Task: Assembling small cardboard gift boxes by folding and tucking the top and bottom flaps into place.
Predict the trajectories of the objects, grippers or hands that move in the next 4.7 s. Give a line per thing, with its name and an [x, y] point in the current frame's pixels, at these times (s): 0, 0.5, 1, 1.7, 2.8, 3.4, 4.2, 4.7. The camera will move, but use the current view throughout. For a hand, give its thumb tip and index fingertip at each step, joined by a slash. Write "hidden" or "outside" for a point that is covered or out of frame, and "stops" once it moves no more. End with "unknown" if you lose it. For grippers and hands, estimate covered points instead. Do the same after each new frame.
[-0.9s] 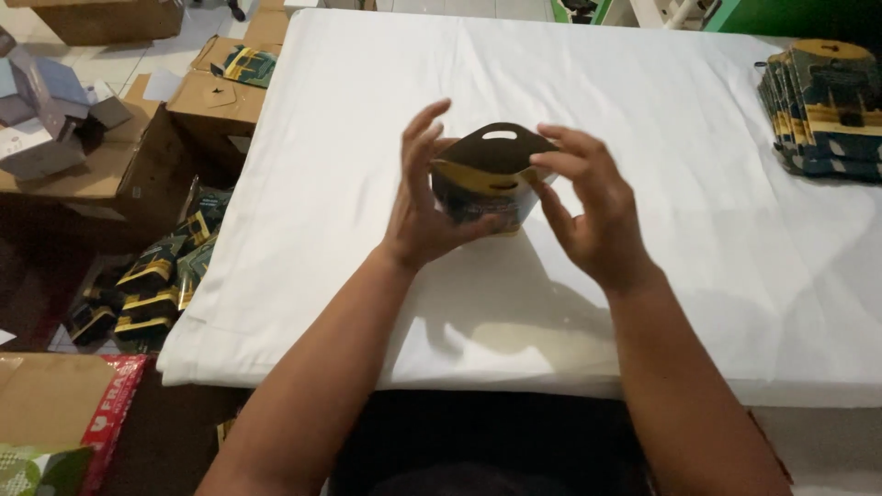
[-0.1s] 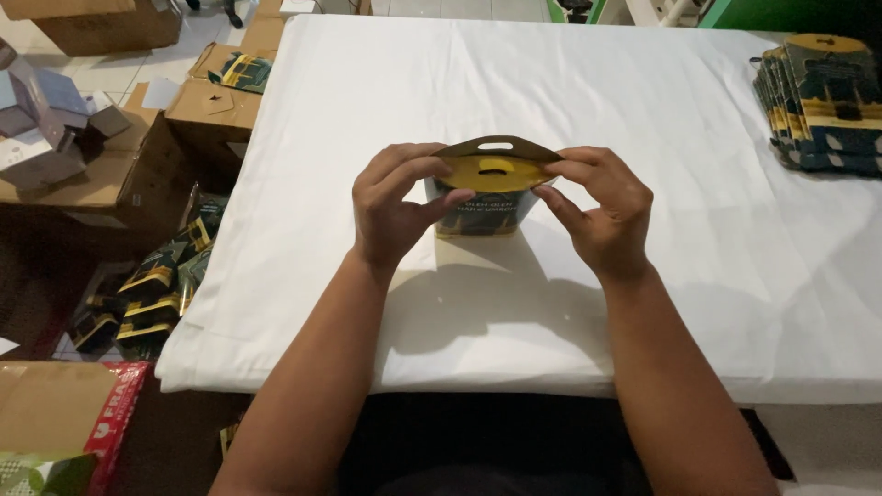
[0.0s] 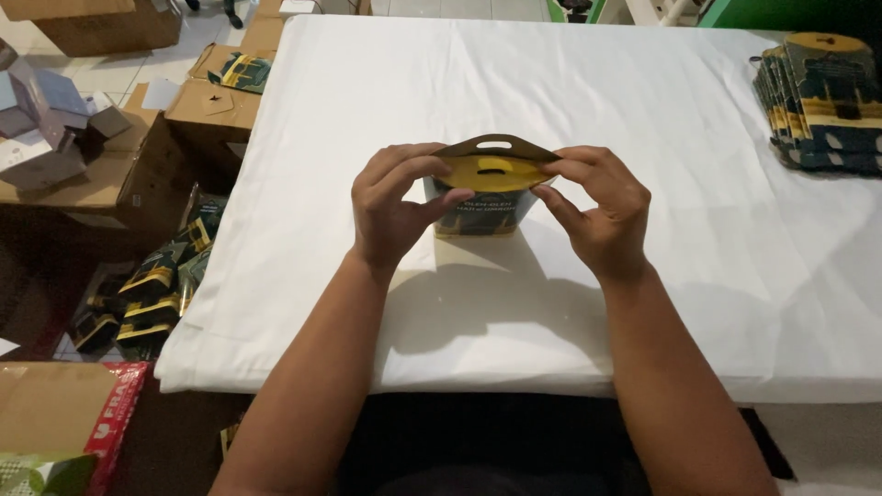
dark green and yellow cardboard gift box: [487, 189] [495, 177] [503, 200] [491, 179] [499, 186] [493, 192] [502, 188] [480, 187]
left hand: [473, 189]/[449, 170] [482, 210]/[471, 144] [491, 202]/[489, 158] [464, 176]/[482, 160] [496, 210]/[495, 175] [503, 236]/[500, 171] [488, 205]/[471, 178] [470, 171]/[411, 122]
right hand: [535, 183]/[544, 167] [501, 224]/[514, 160] [528, 188]/[531, 150] [545, 174]/[514, 150] [518, 185]/[515, 169] [510, 193]/[517, 195] [536, 161]/[530, 125] [492, 191]/[507, 157]

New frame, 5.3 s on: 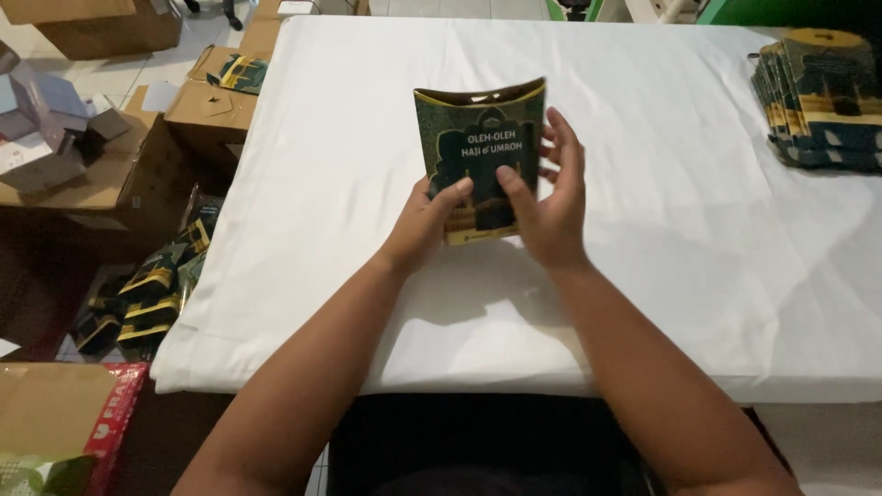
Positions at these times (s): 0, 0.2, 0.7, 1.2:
dark green and yellow cardboard gift box: [484, 163] [495, 154] [377, 125] [123, 241]
left hand: [479, 178]/[485, 176] [486, 172]/[473, 151] [355, 180]/[319, 144] [84, 245]/[31, 261]
right hand: [497, 170]/[535, 117] [512, 156]/[513, 153] [523, 175]/[512, 166] [486, 203]/[466, 213]

